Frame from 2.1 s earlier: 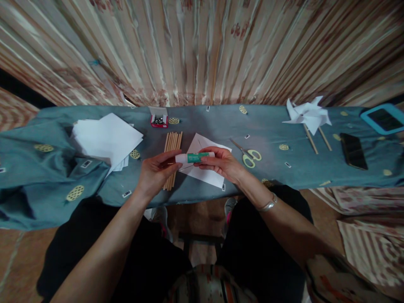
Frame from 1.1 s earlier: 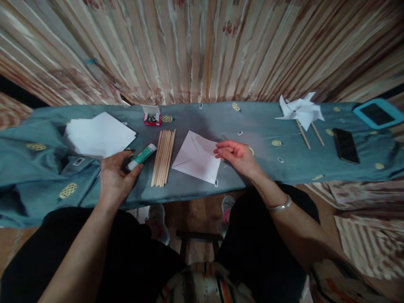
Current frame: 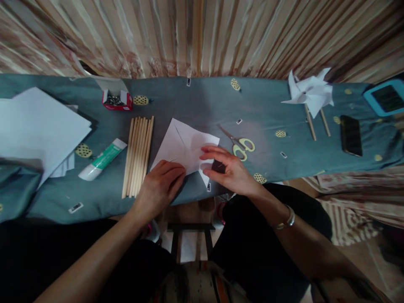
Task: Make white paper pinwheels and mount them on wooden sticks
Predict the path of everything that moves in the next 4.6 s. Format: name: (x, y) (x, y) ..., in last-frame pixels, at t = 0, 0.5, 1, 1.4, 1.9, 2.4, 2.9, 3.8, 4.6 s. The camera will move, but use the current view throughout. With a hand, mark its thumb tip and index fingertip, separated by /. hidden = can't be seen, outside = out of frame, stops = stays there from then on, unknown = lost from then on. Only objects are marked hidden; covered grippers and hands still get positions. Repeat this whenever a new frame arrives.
left hand: (184, 175)/(187, 174) (181, 171)/(184, 172) (182, 169)/(183, 172) (182, 168)/(183, 172) (182, 169)/(182, 172) (183, 169)/(183, 172) (182, 169)/(183, 169) (187, 174)/(192, 165) (187, 176)/(190, 166)
right hand: (205, 170)/(199, 160) (198, 163)/(191, 161) (201, 169)/(188, 164) (200, 169)/(189, 164) (199, 168)/(190, 165) (197, 167)/(188, 162) (197, 170)/(187, 164) (196, 167)/(186, 158) (211, 143)/(201, 129)

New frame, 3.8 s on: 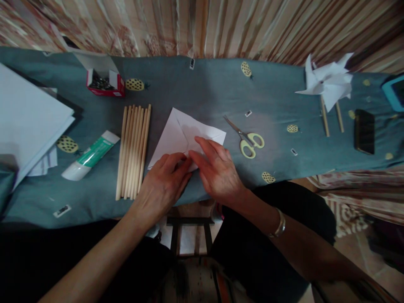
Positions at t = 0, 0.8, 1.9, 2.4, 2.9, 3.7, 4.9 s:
white paper square with diagonal slits: (187, 146) (190, 150) (196, 154) (200, 156) (199, 157) (198, 158) (195, 154)
left hand: (189, 173)/(195, 163) (189, 175)/(192, 164) (189, 183)/(195, 168) (190, 190)/(192, 187) (177, 185)/(181, 182) (177, 186)/(180, 184) (193, 191)/(203, 178)
right hand: (200, 165)/(188, 155) (218, 138)/(206, 121) (228, 154)/(225, 144) (243, 156)/(230, 150) (227, 185)/(215, 166) (223, 181)/(210, 179) (207, 164)/(204, 167)

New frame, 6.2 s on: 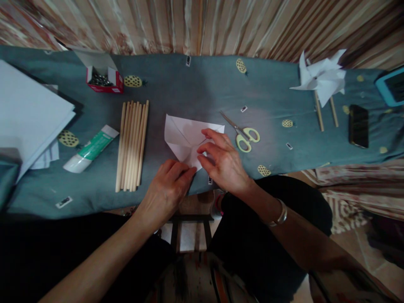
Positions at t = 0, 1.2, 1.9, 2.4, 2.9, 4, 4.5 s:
left hand: (191, 180)/(198, 169) (192, 178)/(197, 171) (182, 175)/(191, 167) (168, 162)/(179, 158) (165, 163)/(176, 155) (168, 160)/(175, 152) (168, 164)/(177, 158)
right hand: (201, 156)/(196, 154) (216, 150)/(204, 134) (215, 128)/(206, 115) (217, 129)/(207, 116) (212, 134)/(203, 118) (234, 135)/(227, 122) (208, 142)/(209, 124)

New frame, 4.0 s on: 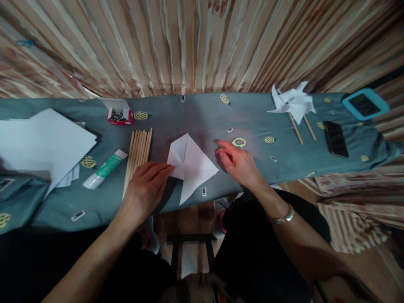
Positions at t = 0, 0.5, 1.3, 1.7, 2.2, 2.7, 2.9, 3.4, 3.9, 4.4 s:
left hand: (167, 175)/(173, 168) (167, 179)/(175, 173) (172, 184)/(179, 177) (162, 174)/(171, 166) (189, 192)/(190, 182) (185, 190)/(190, 186) (186, 189)/(188, 187) (184, 195)/(187, 193) (183, 194)/(186, 182) (181, 194)/(186, 188)
right hand: (222, 153)/(216, 142) (201, 159)/(201, 144) (212, 159)/(210, 153) (207, 171)/(206, 157) (209, 166)/(204, 159) (205, 162)/(201, 156) (203, 163)/(198, 160) (206, 188)/(195, 183) (192, 180)/(191, 181) (189, 178)/(189, 177)

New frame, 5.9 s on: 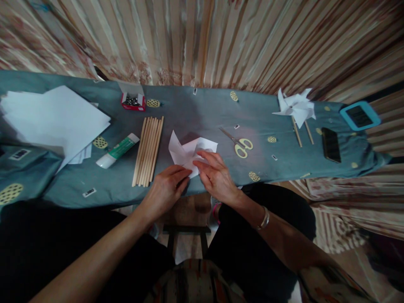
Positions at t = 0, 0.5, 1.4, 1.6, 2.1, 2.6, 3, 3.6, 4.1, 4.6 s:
left hand: (188, 177)/(194, 174) (187, 177)/(193, 174) (188, 176)/(194, 173) (188, 177)/(193, 173) (188, 181)/(191, 176) (188, 180)/(192, 176) (188, 179)/(192, 178) (179, 164)/(185, 163) (199, 182)/(198, 176) (198, 182)/(195, 183)
right hand: (202, 170)/(190, 164) (202, 170)/(188, 163) (199, 171)/(190, 162) (200, 170)/(190, 162) (198, 169)/(189, 163) (205, 166)/(193, 158) (214, 148)/(210, 132) (219, 159)/(215, 149) (219, 163)/(217, 155) (219, 165)/(218, 157)

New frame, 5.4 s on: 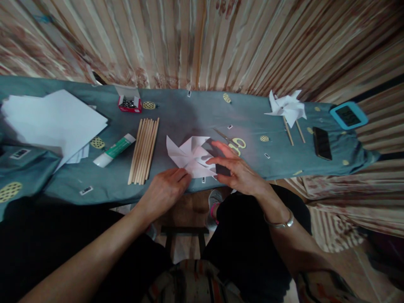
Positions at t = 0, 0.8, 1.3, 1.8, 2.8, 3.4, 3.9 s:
left hand: (185, 182)/(187, 182) (191, 186)/(198, 175) stops
right hand: (218, 175)/(206, 166) (200, 166)/(199, 168) (199, 166)/(196, 168) (199, 166)/(196, 168) (197, 170)/(195, 173) (198, 169)/(195, 172) (198, 169)/(192, 169)

